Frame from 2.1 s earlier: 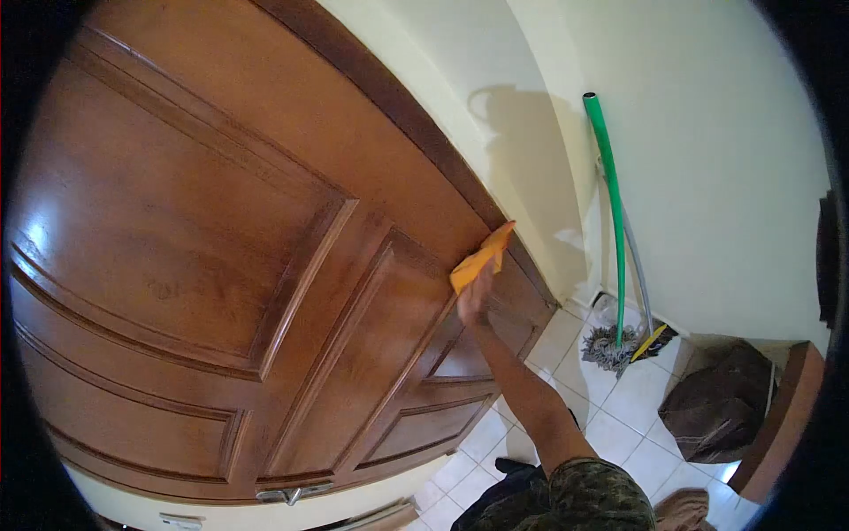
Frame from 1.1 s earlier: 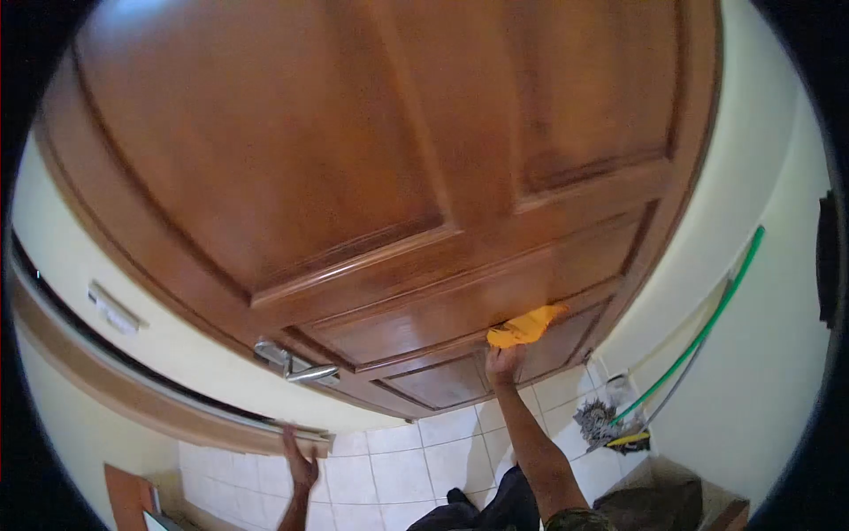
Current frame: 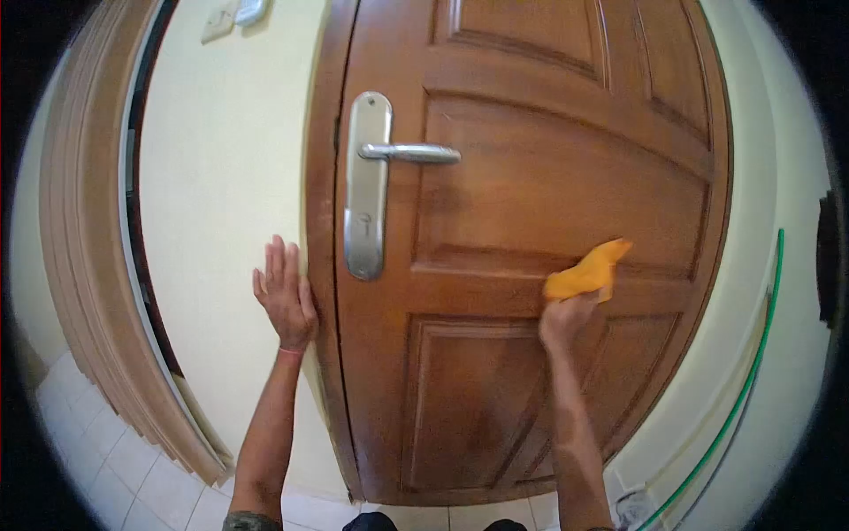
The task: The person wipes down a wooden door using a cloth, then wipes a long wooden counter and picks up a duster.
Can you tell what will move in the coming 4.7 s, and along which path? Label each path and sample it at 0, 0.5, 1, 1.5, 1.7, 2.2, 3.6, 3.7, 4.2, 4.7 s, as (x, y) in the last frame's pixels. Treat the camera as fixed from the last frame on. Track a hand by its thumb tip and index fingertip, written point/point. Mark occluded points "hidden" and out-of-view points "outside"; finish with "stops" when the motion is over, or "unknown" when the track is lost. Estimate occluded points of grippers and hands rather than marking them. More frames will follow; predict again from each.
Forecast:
orange cloth: (588, 273) (392, 209) (366, 223) (327, 290) (337, 307) (398, 306) (539, 293) (563, 292) (583, 292) (591, 301)
right hand: (560, 289)/(576, 272) (388, 232)/(395, 193) (364, 244)/(364, 197) (332, 317)/(316, 284) (346, 325)/(327, 296) (403, 326)/(406, 291) (525, 306)/(538, 274) (541, 305)/(558, 275) (573, 305)/(587, 276) (594, 308)/(604, 281)

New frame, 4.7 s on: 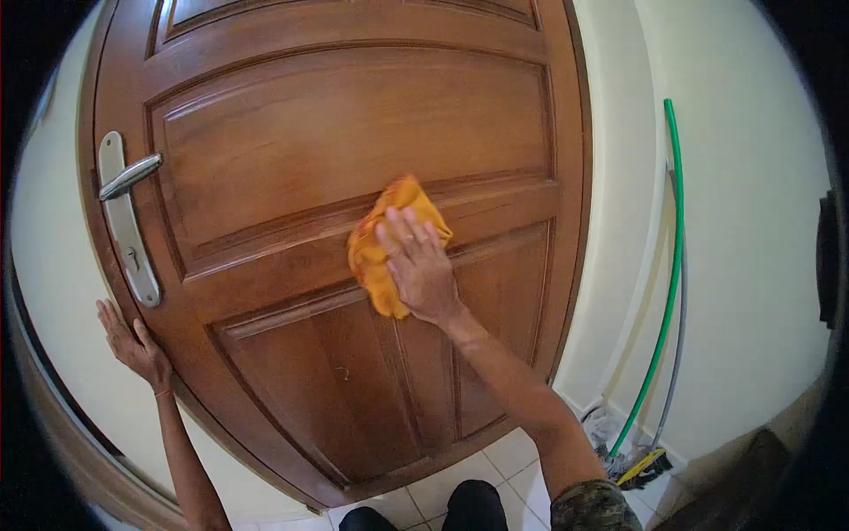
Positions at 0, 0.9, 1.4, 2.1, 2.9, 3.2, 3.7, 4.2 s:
orange cloth: (394, 242) (488, 215) (547, 200) (569, 267) (570, 234) (572, 246) (569, 281) (565, 299)
right hand: (404, 248)/(401, 212) (482, 235)/(483, 200) (537, 208)/(554, 185) (581, 255)/(584, 244) (560, 225)/(581, 216) (560, 247)/(578, 234) (562, 271)/(578, 269) (553, 296)/(572, 288)

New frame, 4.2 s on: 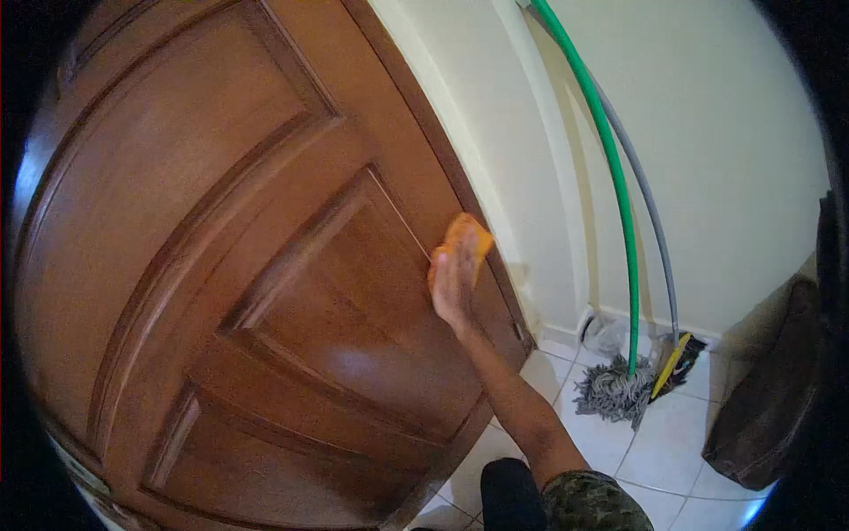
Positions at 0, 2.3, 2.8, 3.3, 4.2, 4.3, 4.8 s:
orange cloth: (463, 247) (515, 354) (422, 201) (329, 235) (255, 331) (267, 314) (344, 224)
right hand: (443, 252)/(466, 227) (511, 350)/(514, 340) (407, 215)/(416, 181) (307, 257)/(317, 214) (261, 355)/(242, 319) (271, 344)/(251, 307) (332, 240)/(339, 200)

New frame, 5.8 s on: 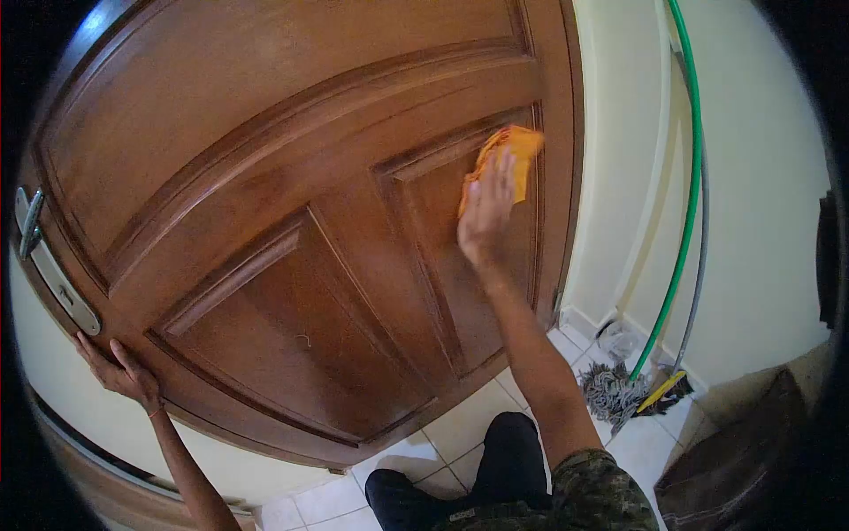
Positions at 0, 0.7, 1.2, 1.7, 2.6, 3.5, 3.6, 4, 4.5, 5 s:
orange cloth: (504, 162) (435, 251) (482, 172) (531, 158) (536, 249) (525, 211) (484, 206) (428, 232) (471, 245) (473, 256)
right hand: (465, 190)/(479, 154) (409, 296)/(416, 256) (451, 197)/(465, 157) (512, 169)/(529, 141) (517, 255)/(533, 235) (484, 224)/(510, 197) (451, 241)/(471, 205) (392, 283)/(406, 237) (435, 275)/(462, 239) (440, 291)/(456, 257)

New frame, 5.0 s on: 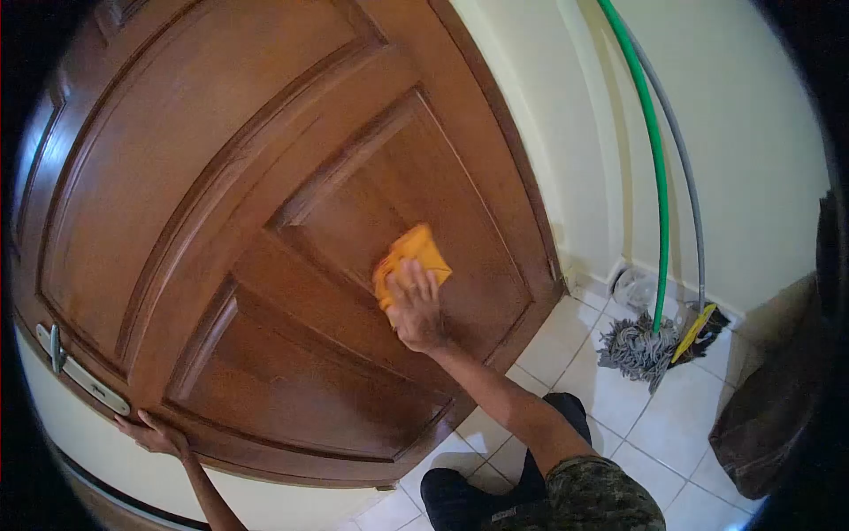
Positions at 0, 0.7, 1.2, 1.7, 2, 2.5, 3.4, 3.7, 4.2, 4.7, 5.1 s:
orange cloth: (410, 263) (474, 235) (509, 271) (515, 285) (521, 316) (472, 245) (476, 303) (437, 313) (479, 370) (515, 300) (435, 269)
right hand: (388, 307)/(392, 270) (450, 262)/(459, 232) (494, 281)/(509, 264) (504, 293)/(513, 282) (510, 312)/(516, 309) (452, 268)/(471, 241) (451, 317)/(471, 295) (408, 341)/(423, 313) (464, 373)/(481, 361) (510, 297)/(520, 290) (408, 290)/(427, 259)

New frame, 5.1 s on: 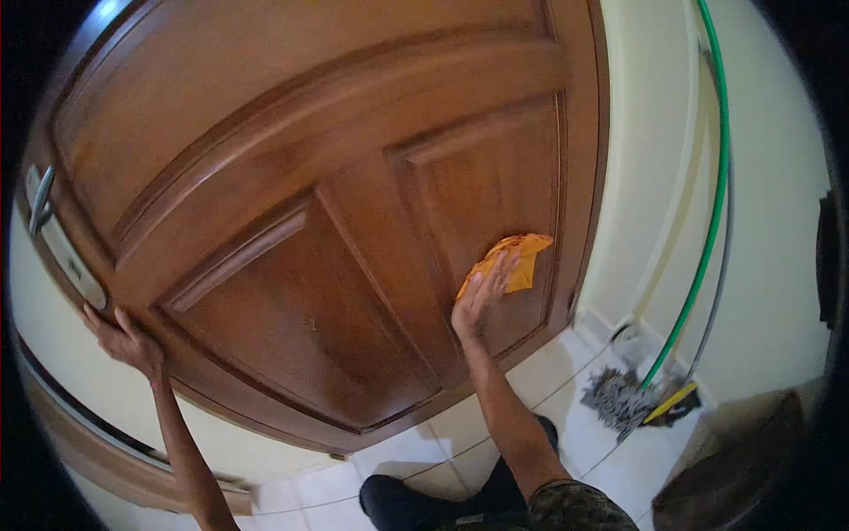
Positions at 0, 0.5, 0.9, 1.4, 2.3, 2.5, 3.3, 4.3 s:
orange cloth: (509, 262) (356, 203) (369, 214) (403, 241) (458, 391) (446, 380) (262, 262) (180, 315)
left hand: (115, 308)/(84, 302) (110, 314)/(76, 315) (108, 315)/(75, 317) (116, 313)/(81, 312) (118, 317)/(83, 312) (117, 316)/(83, 312) (116, 316)/(83, 312) (115, 336)/(90, 317)
right hand: (478, 272)/(504, 250) (335, 267)/(321, 219) (346, 266)/(343, 220) (363, 284)/(376, 240) (466, 378)/(464, 376) (450, 366)/(461, 373) (244, 297)/(236, 252) (189, 338)/(158, 313)

